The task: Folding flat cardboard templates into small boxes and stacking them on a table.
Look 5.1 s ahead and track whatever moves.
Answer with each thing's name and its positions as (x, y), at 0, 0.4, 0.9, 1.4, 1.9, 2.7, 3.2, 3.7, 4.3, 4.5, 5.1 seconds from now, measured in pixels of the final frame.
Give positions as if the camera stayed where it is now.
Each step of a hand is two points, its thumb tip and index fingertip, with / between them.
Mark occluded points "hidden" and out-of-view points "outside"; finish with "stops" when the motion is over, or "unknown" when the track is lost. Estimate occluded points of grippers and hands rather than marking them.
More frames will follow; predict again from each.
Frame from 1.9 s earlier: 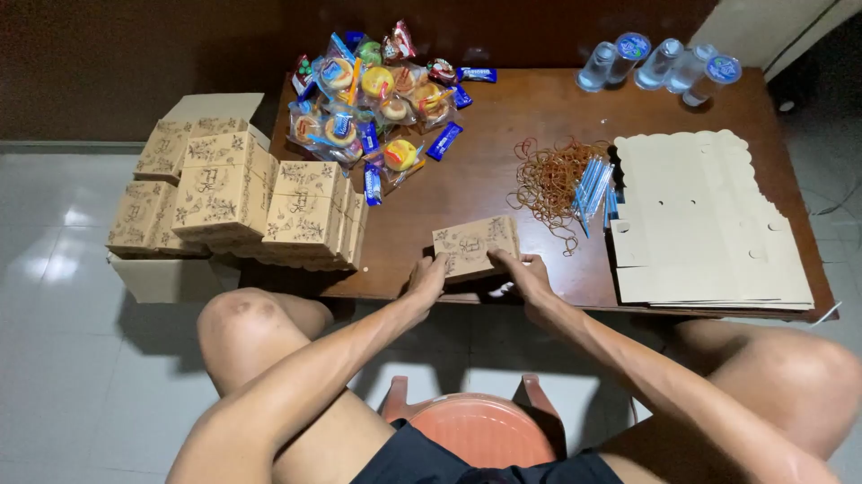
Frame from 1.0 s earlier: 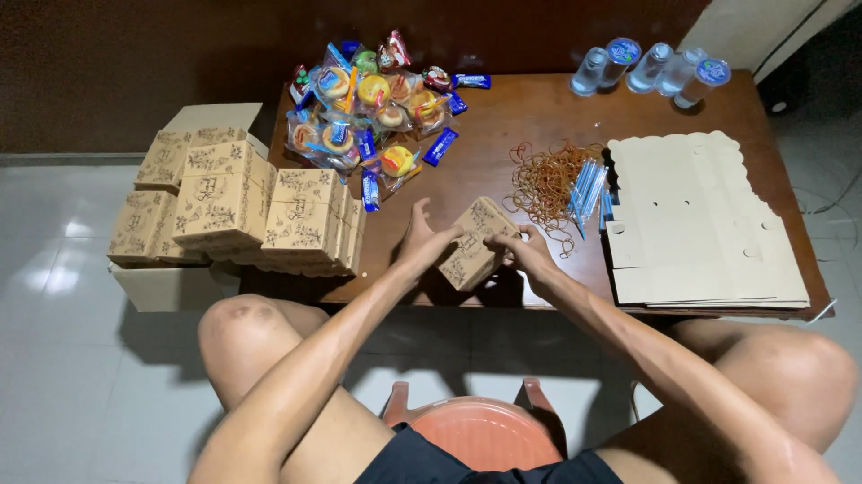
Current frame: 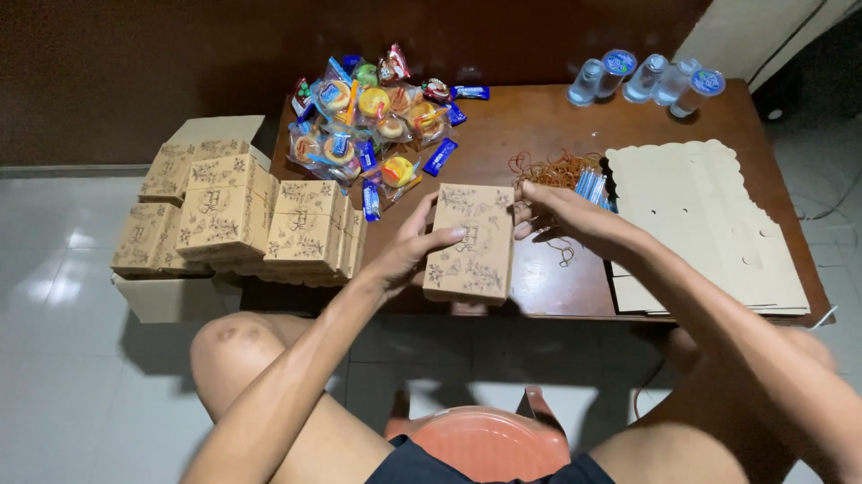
printed brown cardboard box: (470, 243) (440, 206) (450, 204) (451, 209) (448, 218) (460, 253) (461, 266) (455, 296) (461, 287) (465, 288) (445, 251)
orange rubber band: hidden hidden hidden hidden (514, 193) hidden hidden hidden (499, 220) (493, 232) (490, 225)
left hand: (463, 232)/(453, 191) (430, 193)/(400, 172) (425, 189)/(406, 180) (428, 196)/(406, 189) (433, 188)/(444, 189) (449, 218)/(469, 209) (446, 225)/(474, 228) (467, 256)/(501, 232) (467, 261)/(486, 243) (479, 254)/(491, 223) (449, 216)/(439, 194)
right hand: (512, 182)/(510, 198) (564, 195)/(576, 186) (527, 240)/(520, 225) (529, 250)/(521, 231) (502, 203)/(502, 197) (497, 207)/(487, 190) (483, 230)/(474, 207) (487, 206)/(521, 230) (507, 210)/(507, 219) (487, 243)/(477, 235) (493, 238)/(499, 221)

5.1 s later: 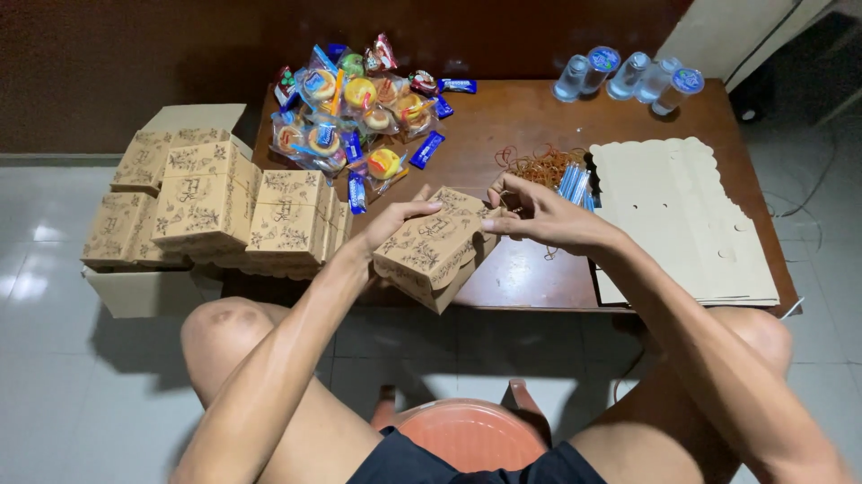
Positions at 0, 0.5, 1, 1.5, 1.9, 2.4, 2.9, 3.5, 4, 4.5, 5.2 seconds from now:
printed brown cardboard box: (434, 245) (435, 237) (430, 231) (431, 224) (439, 217) (452, 217) (467, 207) (484, 186) (481, 194) stops
orange rubber band: (480, 218) (468, 208) (464, 195) (445, 195) (443, 201) (454, 200) (467, 194) (473, 187) (466, 194) (465, 190) (470, 179)
left hand: (438, 209)/(428, 188) (435, 200)/(418, 186) (429, 200)/(427, 191) (426, 191)/(397, 171) (432, 190)/(419, 161) (444, 189)/(434, 155) (462, 189)/(433, 159) (488, 226)/(430, 175) (477, 225)/(451, 196) (444, 202)/(449, 199) (434, 195)/(445, 191)
right hand: (483, 231)/(488, 215) (478, 212)/(491, 214) (481, 195)/(498, 217) (460, 213)/(467, 226) (457, 232)/(473, 228) (450, 223)/(466, 202) (461, 209)/(472, 201) (483, 185)/(491, 184) (481, 193)/(491, 194) (477, 191)/(478, 193) (494, 183)/(479, 194)

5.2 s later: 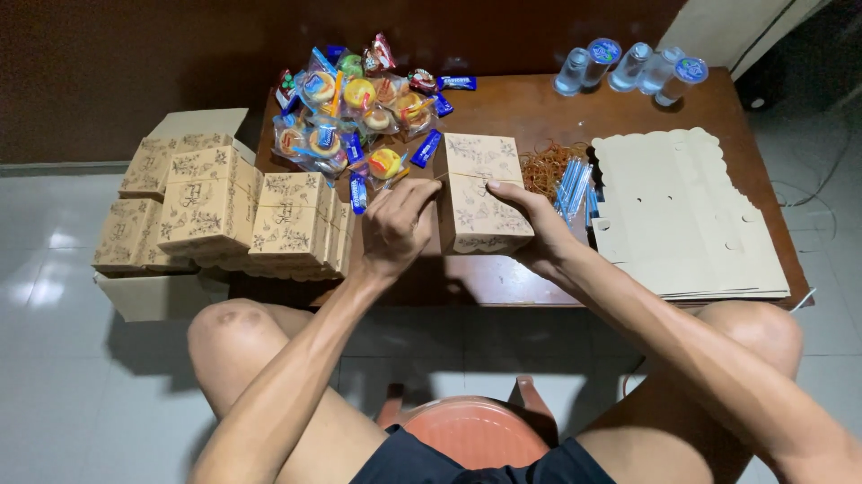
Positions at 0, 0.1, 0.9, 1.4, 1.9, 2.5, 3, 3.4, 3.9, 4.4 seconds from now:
printed brown cardboard box: (482, 192) (482, 193) (483, 202) (492, 198) (490, 204) (470, 184) (364, 157) (280, 185) (276, 198) (273, 198)
orange rubber band: (466, 176) (466, 177) (468, 191) (480, 188) (487, 198) (469, 180) (365, 150) (278, 171) (273, 185) (269, 185)
left hand: (430, 193)/(441, 189) (429, 194)/(441, 190) (438, 213)/(444, 200) (443, 199)/(441, 195) (474, 227)/(464, 210) (438, 210)/(437, 191) (328, 178)/(327, 163) (252, 192)/(262, 198) (244, 198)/(253, 219) (245, 221)/(247, 256)
right hand: (489, 180)/(477, 190) (489, 179)/(477, 191) (479, 188)/(474, 200) (493, 187)/(489, 196) (484, 201)/(492, 208) (477, 208)/(482, 195) (520, 186)/(517, 182) (536, 200)/(530, 197) (538, 206)/(531, 206) (537, 211)/(529, 212)

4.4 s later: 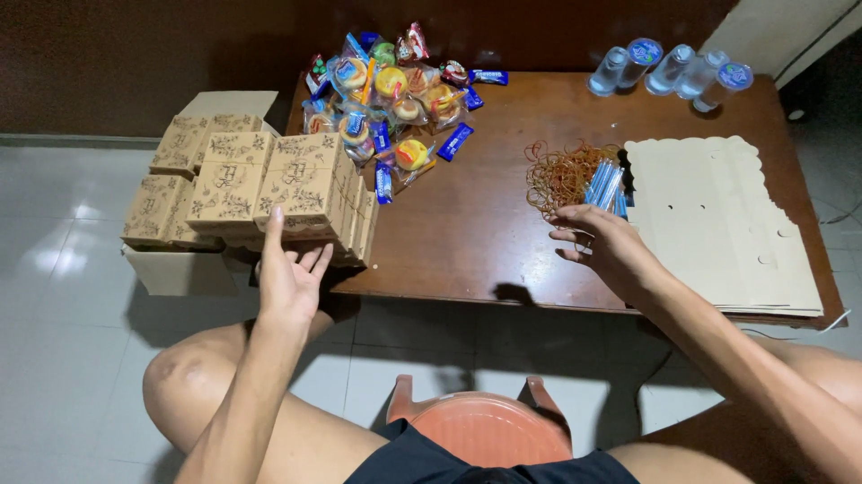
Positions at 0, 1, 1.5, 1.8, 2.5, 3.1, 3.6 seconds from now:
flat cardboard box template: (711, 221) (711, 221) (711, 221) (711, 221) (710, 221) (690, 228) (689, 228)
left hand: (278, 204)/(274, 238) (282, 223)/(273, 245) (284, 239)/(280, 254) (330, 253)/(323, 263) (466, 243)/(473, 246) (485, 244)/(489, 246) (482, 243)/(488, 245)
right hand: (570, 211)/(560, 212) (570, 222)/(560, 223) (559, 259)/(570, 242) (597, 272)/(625, 251) (643, 300)/(657, 239) (639, 282)/(635, 263) (618, 281)/(626, 239)

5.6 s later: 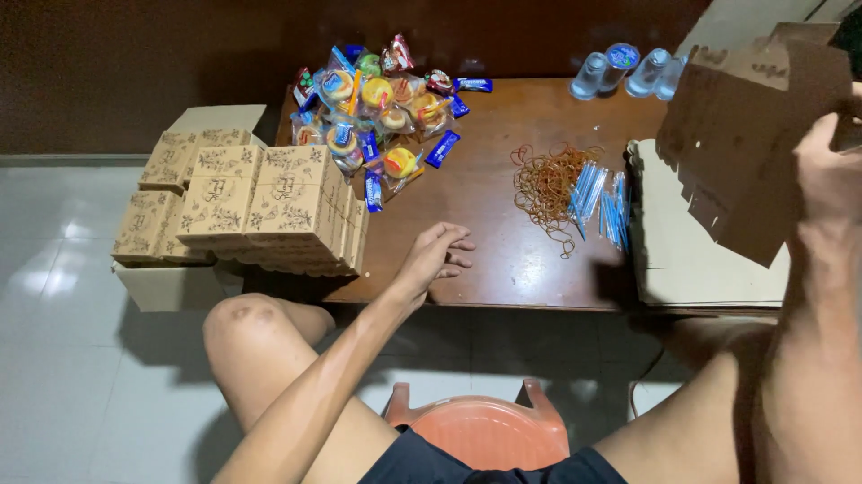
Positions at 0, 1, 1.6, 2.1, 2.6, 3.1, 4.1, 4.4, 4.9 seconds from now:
left hand: (462, 231)/(467, 238) (451, 243)/(436, 244) (447, 264)/(432, 248) (438, 273)/(436, 263) (428, 266)/(432, 256) (446, 268)/(443, 263) (470, 279)/(462, 263) (463, 274)/(456, 258) (469, 277)/(464, 275)

